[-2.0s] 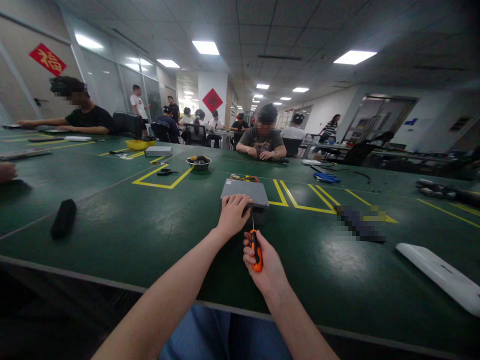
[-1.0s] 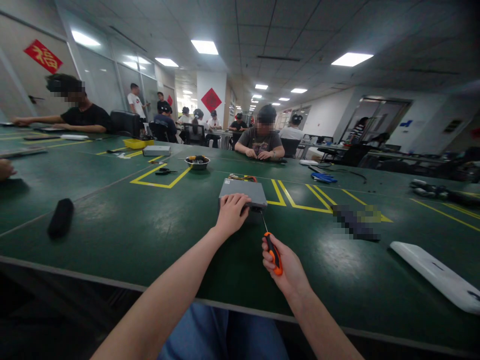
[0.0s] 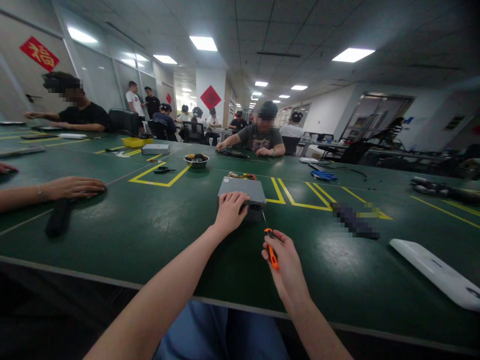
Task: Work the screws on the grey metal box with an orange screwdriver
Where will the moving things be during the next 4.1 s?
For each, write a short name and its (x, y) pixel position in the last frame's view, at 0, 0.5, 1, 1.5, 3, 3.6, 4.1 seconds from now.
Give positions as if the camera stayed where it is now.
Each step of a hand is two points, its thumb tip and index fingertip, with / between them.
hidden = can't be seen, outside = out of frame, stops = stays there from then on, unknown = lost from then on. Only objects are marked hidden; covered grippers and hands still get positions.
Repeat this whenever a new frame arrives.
right hand: (261, 234)/(269, 231) (255, 245)/(251, 239) (262, 269)/(256, 256) (262, 263)/(257, 249) (257, 264)/(254, 246) (255, 264)/(257, 249) (252, 263)/(257, 250)

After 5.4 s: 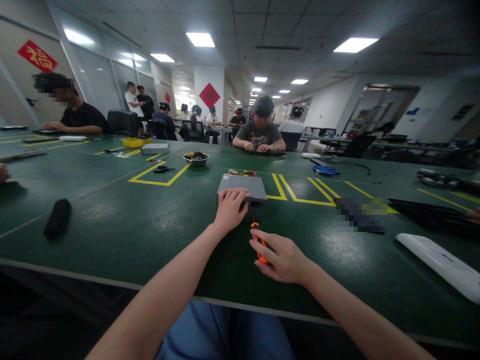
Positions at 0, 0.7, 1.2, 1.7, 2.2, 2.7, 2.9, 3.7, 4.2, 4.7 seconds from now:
right hand: (252, 260)/(246, 245) (243, 263)/(236, 244) (246, 260)/(240, 244) (248, 261)/(241, 241) (249, 261)/(244, 244) (247, 261)/(244, 243) (247, 260)/(241, 243) (245, 262)/(239, 244) (246, 256)/(245, 242) (246, 257)/(250, 244)

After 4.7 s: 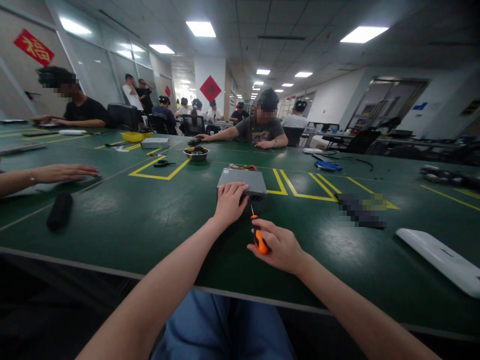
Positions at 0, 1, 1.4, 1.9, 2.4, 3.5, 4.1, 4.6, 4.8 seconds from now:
orange and black screwdriver: (257, 227) (280, 227) (277, 224) (274, 224) (272, 226) (269, 227) stops
right hand: (245, 249)/(249, 237) (270, 233)/(270, 230) (269, 230)/(267, 226) (266, 232)/(260, 227) (262, 246)/(265, 229) (259, 255)/(260, 236) (262, 254)/(261, 234) (261, 250)/(257, 234) (261, 253)/(254, 234)

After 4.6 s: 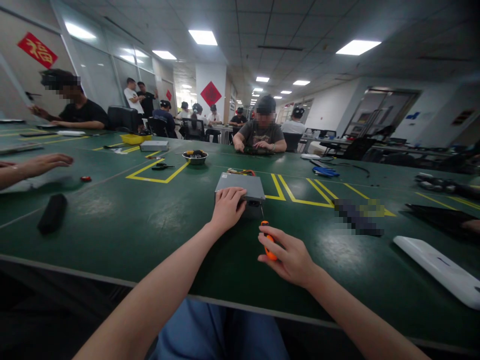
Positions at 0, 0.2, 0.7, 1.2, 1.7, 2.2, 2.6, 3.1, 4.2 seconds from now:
orange and black screwdriver: (267, 233) (265, 233) (263, 231) (265, 233) (255, 232) (247, 233) stops
right hand: (258, 257)/(254, 241) (258, 260)/(251, 240) (258, 258)/(252, 238) (256, 255)/(254, 239) (248, 255)/(247, 240) (242, 261)/(236, 244) (244, 260)/(236, 245) (243, 259)/(241, 246) (246, 260)/(239, 242)

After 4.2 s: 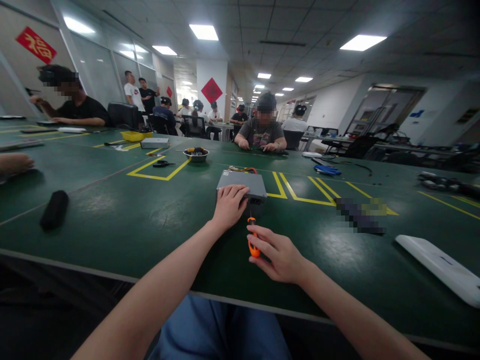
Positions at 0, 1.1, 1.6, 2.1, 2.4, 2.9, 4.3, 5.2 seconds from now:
orange and black screwdriver: (253, 230) (252, 233) (254, 232) (255, 232) (259, 232) (261, 231) (257, 230) (281, 230)
right hand: (248, 258)/(242, 240) (244, 260)/(242, 240) (246, 263)/(242, 237) (246, 259)/(240, 238) (249, 262)/(249, 234) (248, 256)/(253, 236) (248, 252)/(249, 237) (273, 241)/(270, 236)

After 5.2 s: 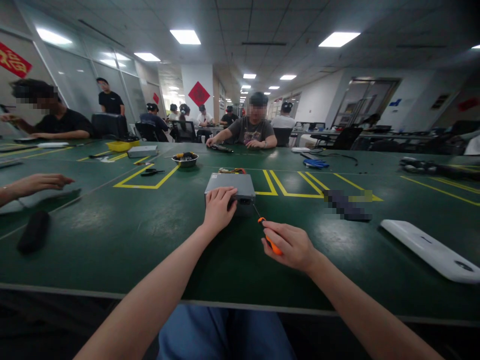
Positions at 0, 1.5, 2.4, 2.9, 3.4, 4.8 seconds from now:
orange and black screwdriver: (266, 228) (266, 228) (257, 232) (258, 232) (258, 230) (255, 232)
right hand: (259, 240)/(256, 234) (260, 251)/(255, 236) (253, 260)/(248, 242) (253, 256)/(252, 242) (251, 257)/(248, 240) (251, 261)/(243, 241)

